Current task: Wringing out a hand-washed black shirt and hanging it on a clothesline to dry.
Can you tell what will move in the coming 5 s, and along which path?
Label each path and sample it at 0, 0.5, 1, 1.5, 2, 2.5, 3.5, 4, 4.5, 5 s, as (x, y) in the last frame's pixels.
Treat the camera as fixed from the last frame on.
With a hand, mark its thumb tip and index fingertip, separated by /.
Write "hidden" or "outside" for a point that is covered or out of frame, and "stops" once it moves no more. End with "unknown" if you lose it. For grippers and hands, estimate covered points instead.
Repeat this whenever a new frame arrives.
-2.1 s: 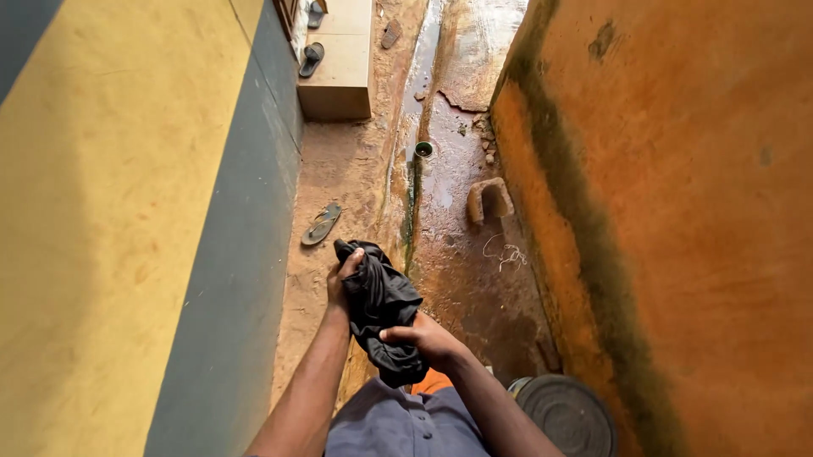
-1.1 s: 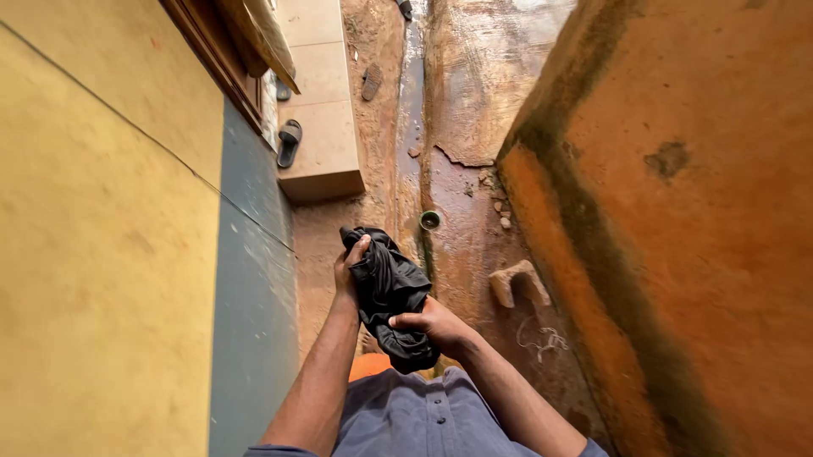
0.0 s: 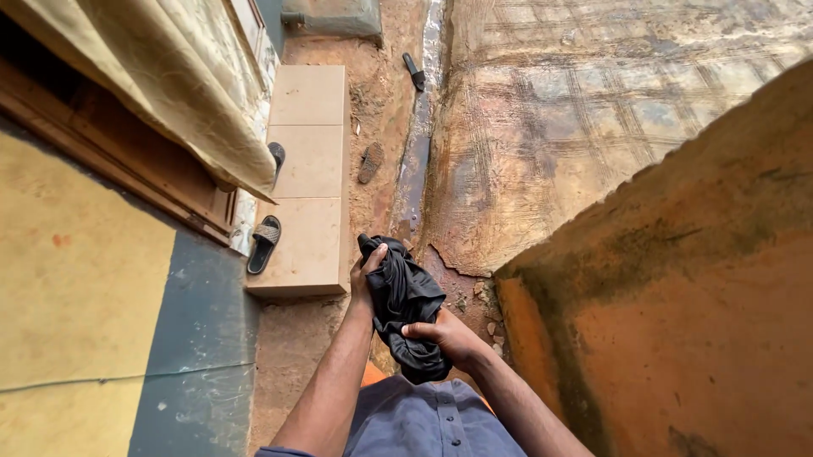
black shirt: (406, 305) (411, 202) (439, 110) (542, 15) outside outside outside outside outside outside
left hand: (380, 248)/(390, 250) (399, 154)/(405, 162) (447, 61)/(446, 75) outside outside outside outside outside outside outside
right hand: (406, 333)/(401, 312) (408, 202)/(409, 191) (432, 119)/(430, 137) (547, 6)/(540, 15) outside/(604, 1) outside outside outside outside outside

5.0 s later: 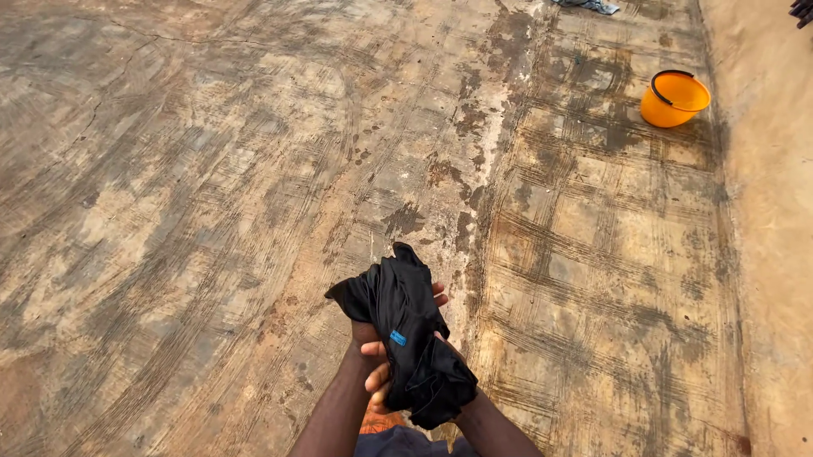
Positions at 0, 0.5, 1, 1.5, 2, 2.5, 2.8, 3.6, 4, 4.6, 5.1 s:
black shirt: (406, 333) (370, 174) (409, 93) (434, 43) outside outside outside outside outside outside outside
left hand: (361, 298)/(419, 271) (349, 139)/(373, 137) (402, 72)/(411, 82) (432, 28)/(438, 38) outside outside outside outside outside outside outside
right hand: (437, 335)/(368, 346) (385, 186)/(354, 199) (414, 100)/(405, 111) (434, 46)/(430, 51) outside outside outside outside outside outside outside

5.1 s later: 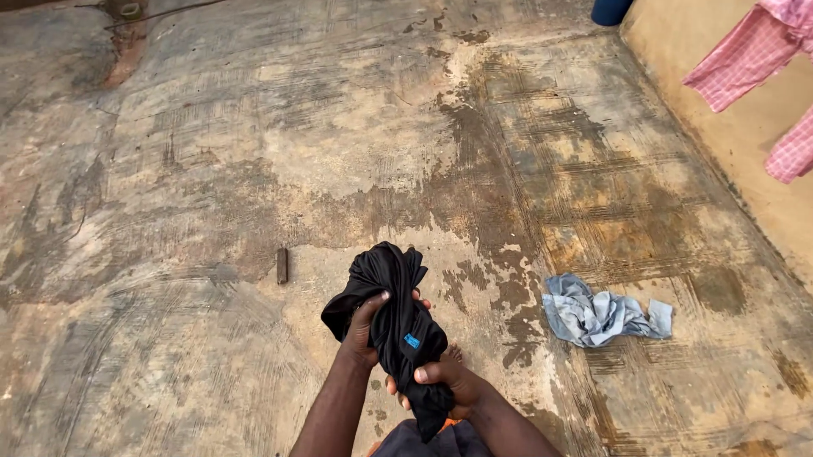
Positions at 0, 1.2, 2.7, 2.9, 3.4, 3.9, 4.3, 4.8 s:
black shirt: (398, 324) (352, 79) outside outside outside outside outside outside
left hand: (387, 295)/(414, 294) (352, 62)/(359, 67) outside outside outside outside outside outside
right hand: (422, 376)/(391, 368) (352, 79)/(350, 96) outside outside outside outside outside outside

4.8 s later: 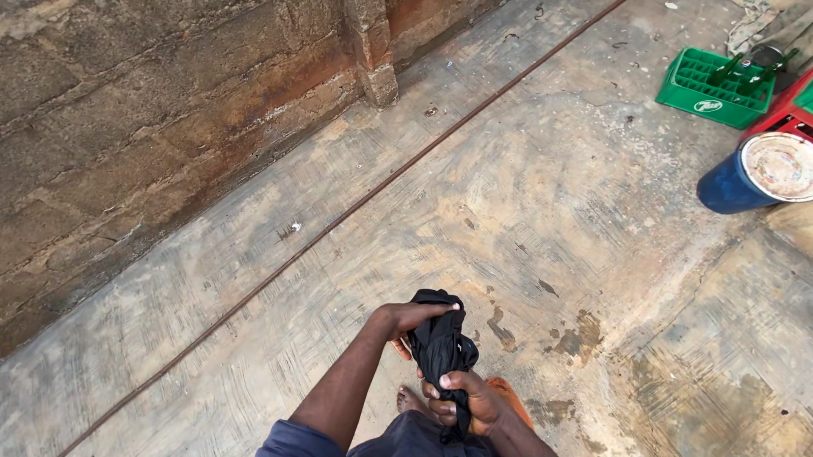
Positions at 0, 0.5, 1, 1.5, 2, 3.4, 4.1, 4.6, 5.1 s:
black shirt: (441, 349) (468, 230) (513, 124) (480, 135) (472, 153) (548, 138) (566, 118) (556, 139) (538, 120)
left hand: (453, 307)/(434, 321) (421, 240)/(476, 253) (504, 118)/(519, 112) (489, 119)/(502, 134) (487, 151)/(487, 158) (574, 117)/(547, 118) (596, 116)/(573, 126) (513, 133)/(537, 182) (561, 120)/(549, 133)
right hand: (448, 378)/(432, 382) (482, 245)/(448, 241) (549, 164)/(496, 169) (448, 166)/(452, 167) (433, 167)/(438, 173) (516, 159)/(517, 170) (521, 136)/(522, 151) (557, 136)/(542, 139) (488, 154)/(491, 167)

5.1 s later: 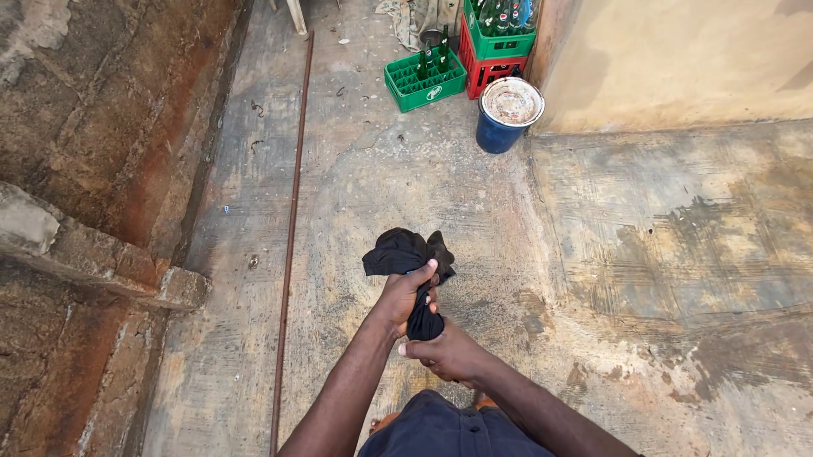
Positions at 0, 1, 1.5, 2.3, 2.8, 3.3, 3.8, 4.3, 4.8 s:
black shirt: (414, 277) (407, 306) (442, 322) (423, 319) (425, 322) (442, 352) (454, 338) (464, 317) (450, 333)
left hand: (432, 263)/(432, 278) (421, 285)/(422, 294) (471, 342)/(440, 319) (428, 271)/(436, 271) (427, 305)/(418, 308) (454, 333)/(448, 325) (428, 354)/(414, 295) (412, 276)/(422, 284) (439, 281)/(452, 271)
right hand: (408, 346)/(421, 351) (417, 338)/(429, 334) (451, 276)/(434, 286) (407, 341)/(413, 346) (423, 354)/(434, 360) (457, 318)/(433, 326) (444, 327)/(442, 325) (476, 324)/(465, 301) (438, 339)/(434, 324)

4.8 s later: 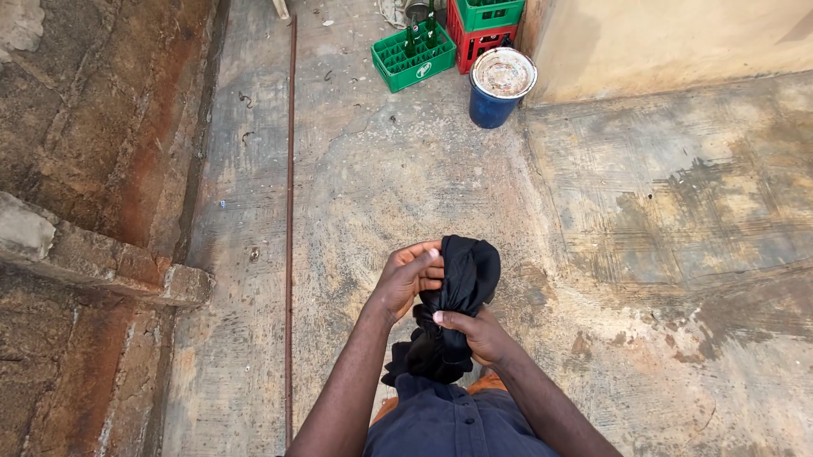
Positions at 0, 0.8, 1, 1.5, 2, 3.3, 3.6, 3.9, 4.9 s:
black shirt: (451, 308) (437, 317) (441, 332) (461, 284) (450, 316) (441, 302) (434, 311) (442, 305) (416, 317)
left hand: (437, 259)/(450, 248) (435, 270)/(420, 257) (454, 283)/(424, 273) (390, 213)/(470, 174) (453, 272)/(445, 262) (409, 187)/(426, 225) (418, 242)/(427, 263) (419, 239)/(418, 258) (395, 250)/(399, 271)
right hand: (439, 315)/(435, 302) (411, 326)/(427, 321) (425, 324)/(428, 337) (485, 278)/(457, 319) (428, 328)/(451, 309) (455, 300)/(416, 311) (419, 319)/(429, 324) (424, 307)/(434, 307) (392, 320)/(405, 317)

